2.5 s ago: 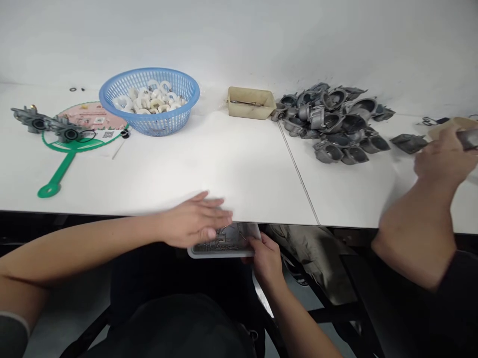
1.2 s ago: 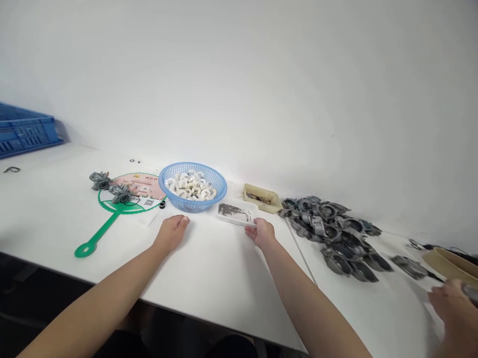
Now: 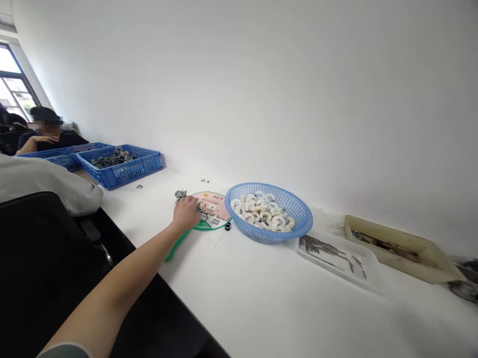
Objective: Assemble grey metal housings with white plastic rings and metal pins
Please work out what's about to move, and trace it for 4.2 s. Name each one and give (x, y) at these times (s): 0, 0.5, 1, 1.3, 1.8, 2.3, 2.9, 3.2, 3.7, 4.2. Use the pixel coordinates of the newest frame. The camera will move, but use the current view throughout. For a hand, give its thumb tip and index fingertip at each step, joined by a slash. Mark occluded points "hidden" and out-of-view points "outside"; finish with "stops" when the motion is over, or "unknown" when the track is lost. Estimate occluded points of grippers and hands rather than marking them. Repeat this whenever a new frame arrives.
grey metal housing: (199, 211) (200, 209) (289, 302) (326, 321) (329, 319) (320, 321) (325, 329) (320, 328) (324, 330) (322, 331)
left hand: (195, 212)/(197, 200) (202, 216)/(198, 202) (301, 337)/(285, 262) (336, 357)/(322, 275) (328, 347)/(328, 292) (327, 354)/(321, 298) (312, 335)/(308, 275) (259, 217)/(252, 207) (251, 236)/(255, 236) (284, 236)/(281, 228)

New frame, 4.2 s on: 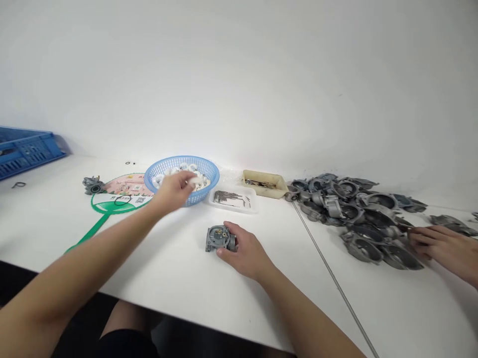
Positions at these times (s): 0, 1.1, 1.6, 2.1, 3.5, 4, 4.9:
white plastic ring: (193, 182) (214, 222) (218, 232) stops
left hand: (194, 184)/(194, 179) (212, 216)/(216, 212) (217, 235)/(224, 230) (215, 244)/(221, 221) (221, 246)/(221, 217) stops

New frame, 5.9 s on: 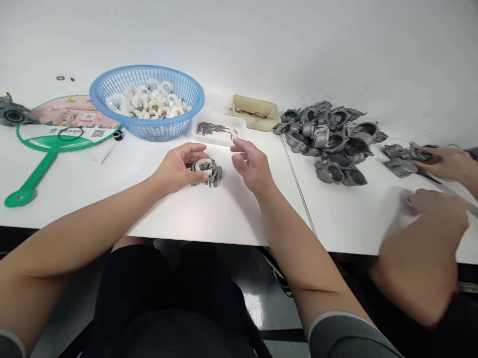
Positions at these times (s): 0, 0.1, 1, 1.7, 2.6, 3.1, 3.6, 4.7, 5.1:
grey metal housing: (206, 172) (206, 171) (206, 172) (210, 169) (214, 166) (213, 164) (210, 161) (211, 166) (212, 167)
white plastic ring: (203, 167) (203, 165) (204, 166) (207, 164) (211, 162) (210, 160) (207, 159) (208, 163) (209, 164)
thin metal pin: hidden hidden hidden hidden hidden hidden hidden (238, 165) (228, 169)
left hand: (208, 179)/(205, 148) (208, 179)/(205, 149) (209, 178)/(205, 149) (213, 176)/(210, 148) (217, 174)/(215, 146) (215, 172)/(216, 143) (212, 169)/(215, 140) (212, 173)/(213, 145) (214, 173)/(213, 147)
right hand: (234, 153)/(231, 140) (235, 153)/(231, 139) (248, 141)/(241, 134) (247, 142)/(241, 135) (247, 124)/(248, 120) (228, 124)/(222, 123) (222, 120)/(218, 121) (240, 166)/(238, 167) (225, 170)/(229, 170)

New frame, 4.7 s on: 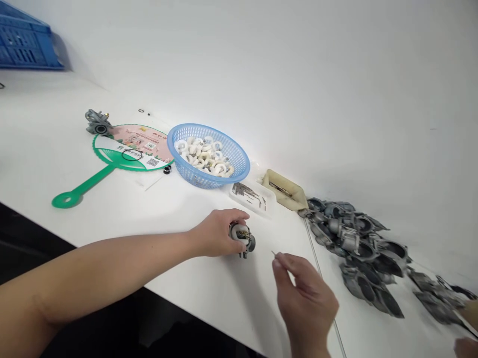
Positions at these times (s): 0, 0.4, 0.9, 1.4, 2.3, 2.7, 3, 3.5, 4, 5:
thin metal pin: (274, 255) (258, 250) (251, 248) (249, 249) (249, 250) (248, 250) (247, 247) (247, 246) (245, 246) hidden
right hand: (276, 257)/(273, 255) (257, 250)/(257, 249) (252, 248)/(252, 249) (253, 249)/(250, 256) (254, 250)/(252, 264) (253, 250)/(251, 265) (252, 250)/(252, 264) (250, 249)/(246, 254) (247, 250)/(246, 256) (241, 250)/(246, 234)

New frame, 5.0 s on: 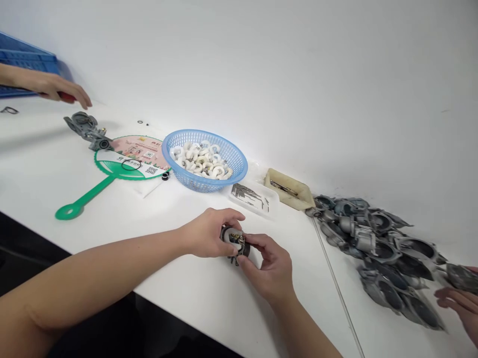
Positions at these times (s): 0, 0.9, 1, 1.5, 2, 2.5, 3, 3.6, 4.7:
left hand: (236, 253)/(245, 220) (234, 252)/(244, 221) (235, 252)/(243, 221) (233, 253)/(243, 220) (231, 249)/(248, 226) (233, 252)/(240, 219) (228, 256)/(239, 231) (231, 256)/(234, 237) (233, 258)/(239, 241)

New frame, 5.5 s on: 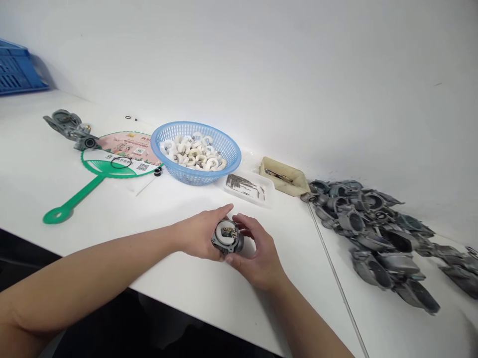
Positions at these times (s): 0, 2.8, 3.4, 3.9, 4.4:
grey metal housing: (227, 237) hidden hidden outside outside
grey metal housing: (85, 138) (85, 138) (92, 129) (87, 149) (257, 238)
white plastic ring: (226, 233) hidden hidden outside outside
left hand: (225, 262)/(233, 203) (124, 166)/(131, 164) (108, 137)/(96, 127) (103, 155)/(94, 134) (252, 260)/(248, 202)

